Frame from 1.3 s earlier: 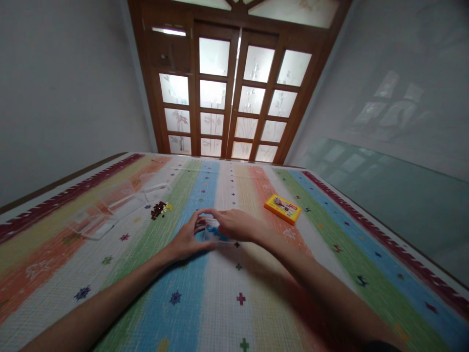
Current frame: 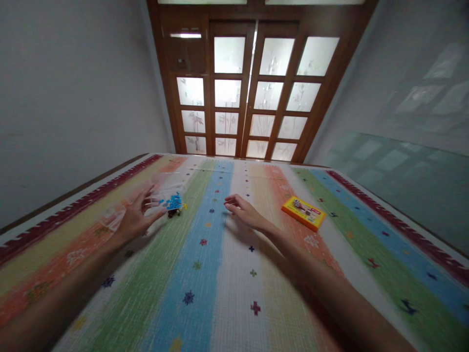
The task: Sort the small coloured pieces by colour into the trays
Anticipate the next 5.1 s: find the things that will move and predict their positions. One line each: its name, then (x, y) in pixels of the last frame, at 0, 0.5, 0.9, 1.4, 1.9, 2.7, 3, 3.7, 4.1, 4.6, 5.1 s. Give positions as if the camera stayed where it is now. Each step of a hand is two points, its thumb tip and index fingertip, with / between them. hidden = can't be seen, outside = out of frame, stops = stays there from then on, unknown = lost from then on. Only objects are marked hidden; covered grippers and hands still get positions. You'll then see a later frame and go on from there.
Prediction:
clear hinged plastic case: (167, 194) (170, 195) (172, 197) (188, 185) (212, 181) (205, 180) stops
orange hinged plastic case: (303, 212) (303, 212) (303, 212) (303, 212) (303, 212) (299, 209) (287, 211) (277, 221) (276, 221) (245, 231) (249, 220)
bunch of small blue pieces: (173, 201) (171, 201) (181, 209) (181, 209) (181, 209) (181, 209) (179, 205) (186, 207) (189, 208) (193, 209) (189, 210)
left hand: (166, 210)/(156, 185) (167, 210)/(169, 199) (155, 217)/(166, 212) (191, 196)/(184, 176) (209, 194)/(203, 195) (192, 205)/(187, 197) (204, 225)/(185, 201) (199, 210)/(186, 199) (211, 221)/(200, 198) (205, 213)/(196, 198) (207, 210)/(203, 202)
right hand: (225, 206)/(223, 202) (225, 215)/(223, 213) (226, 218)/(224, 217) (227, 224)/(225, 223) (282, 223)/(279, 224) (292, 218)/(293, 205) (282, 219)/(283, 203) (274, 234)/(273, 219) (271, 236)/(270, 219) (239, 239)/(237, 221) (258, 203)/(264, 201)

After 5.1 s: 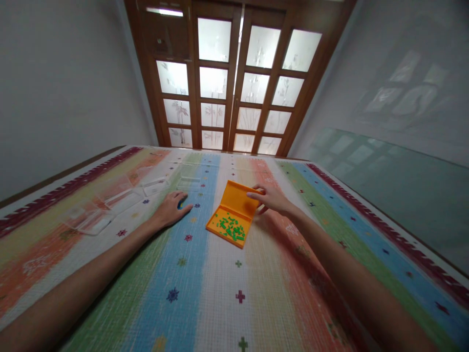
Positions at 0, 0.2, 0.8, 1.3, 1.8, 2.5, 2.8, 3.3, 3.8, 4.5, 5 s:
orange hinged plastic case: (235, 213) (236, 214) (227, 217) (222, 217) (213, 201) (191, 186) (185, 183) (182, 188) (180, 199) (223, 187) (227, 184)
bunch of small blue pieces: (172, 206) (170, 207) (163, 209) stops
bunch of small green pieces: (232, 228) (231, 229) (218, 232) (211, 231) (200, 216) (182, 203) (175, 199) (171, 212) (171, 212) (175, 211) (177, 210)
left hand: (193, 205)/(189, 197) (190, 205)/(193, 201) (192, 208)/(189, 193) (186, 204)/(187, 203) (182, 209)/(183, 202) (168, 190)/(174, 186) (165, 184)/(170, 181) (159, 184)/(163, 182) (153, 190)/(156, 187) (202, 201)/(203, 188) (189, 217)/(181, 200)
right hand: (244, 196)/(250, 194) (248, 207)/(253, 199) (241, 218)/(241, 215) (237, 219)/(235, 216) (226, 206)/(226, 204) (203, 196)/(206, 202) (196, 196)/(201, 204) (189, 204)/(191, 209) (190, 208)/(186, 216) (239, 180)/(236, 183) (240, 181)/(237, 180)

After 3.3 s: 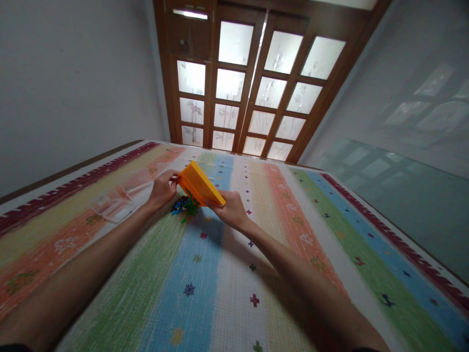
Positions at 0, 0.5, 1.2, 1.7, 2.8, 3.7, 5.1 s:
orange hinged plastic case: (200, 186) (198, 196) (241, 189) (242, 186) (232, 184) stops
left hand: (178, 179)/(181, 178) (172, 185)/(175, 183) (217, 201)/(219, 188) (203, 215)/(195, 197) (198, 213)/(199, 197) (196, 207)/(200, 205) (161, 181)/(172, 191)
right hand: (208, 202)/(209, 207) (208, 206)/(203, 214) (256, 183)/(253, 186) (255, 184)/(251, 183) (242, 178)/(245, 176) (303, 230)/(301, 226) (299, 235)/(293, 233)

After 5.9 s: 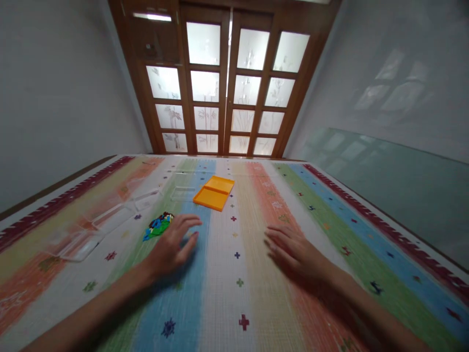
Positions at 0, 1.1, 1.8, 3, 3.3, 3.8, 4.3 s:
left hand: (195, 233)/(203, 225) (219, 280)/(230, 251) unknown
right hand: (273, 246)/(264, 238) (247, 286)/(238, 255) stops

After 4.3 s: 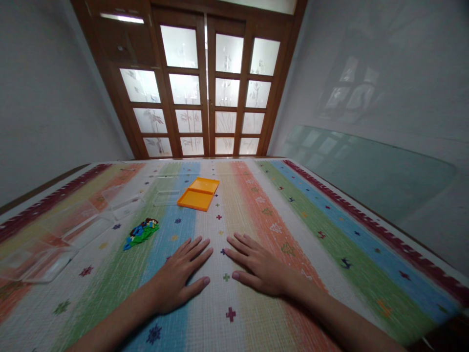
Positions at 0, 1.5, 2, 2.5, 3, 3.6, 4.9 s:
clear plastic tray with lid: (42, 263) (24, 272) (75, 240) (50, 263) (24, 276) (38, 271) (38, 271)

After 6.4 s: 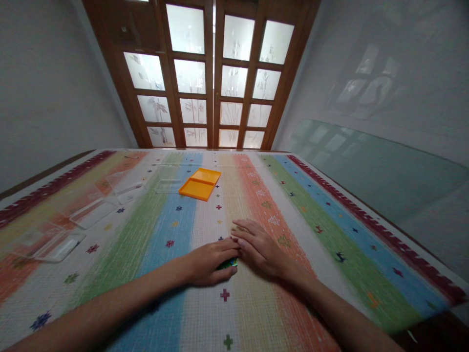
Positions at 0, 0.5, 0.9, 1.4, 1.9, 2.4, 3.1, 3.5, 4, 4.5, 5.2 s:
orange hinged plastic case: (201, 183) (201, 183) (201, 183) (201, 183) (201, 183) (201, 183) (201, 183) (201, 183) (201, 184) (207, 196) (213, 201)
bunch of small blue pieces: (138, 218) (138, 218) (219, 259) (220, 258) (218, 254) (214, 253) stops
bunch of small green pieces: (230, 263) (225, 270) (224, 270) (225, 270) (220, 265) stops
left hand: (236, 272)/(248, 261) (205, 220)/(210, 220) (208, 271)/(203, 264) (208, 266)/(209, 233) (226, 268)/(219, 229) (175, 220)/(180, 217) (163, 232)/(171, 222) (185, 217)/(187, 206) (199, 201)/(200, 203) (210, 217)/(214, 220) (194, 206)/(199, 202)
right hand: (241, 243)/(229, 236) (239, 245)/(233, 231) (232, 276)/(232, 249) (238, 285)/(227, 235) (216, 283)/(213, 238) (240, 242)/(225, 227) (242, 246)/(235, 234) stops

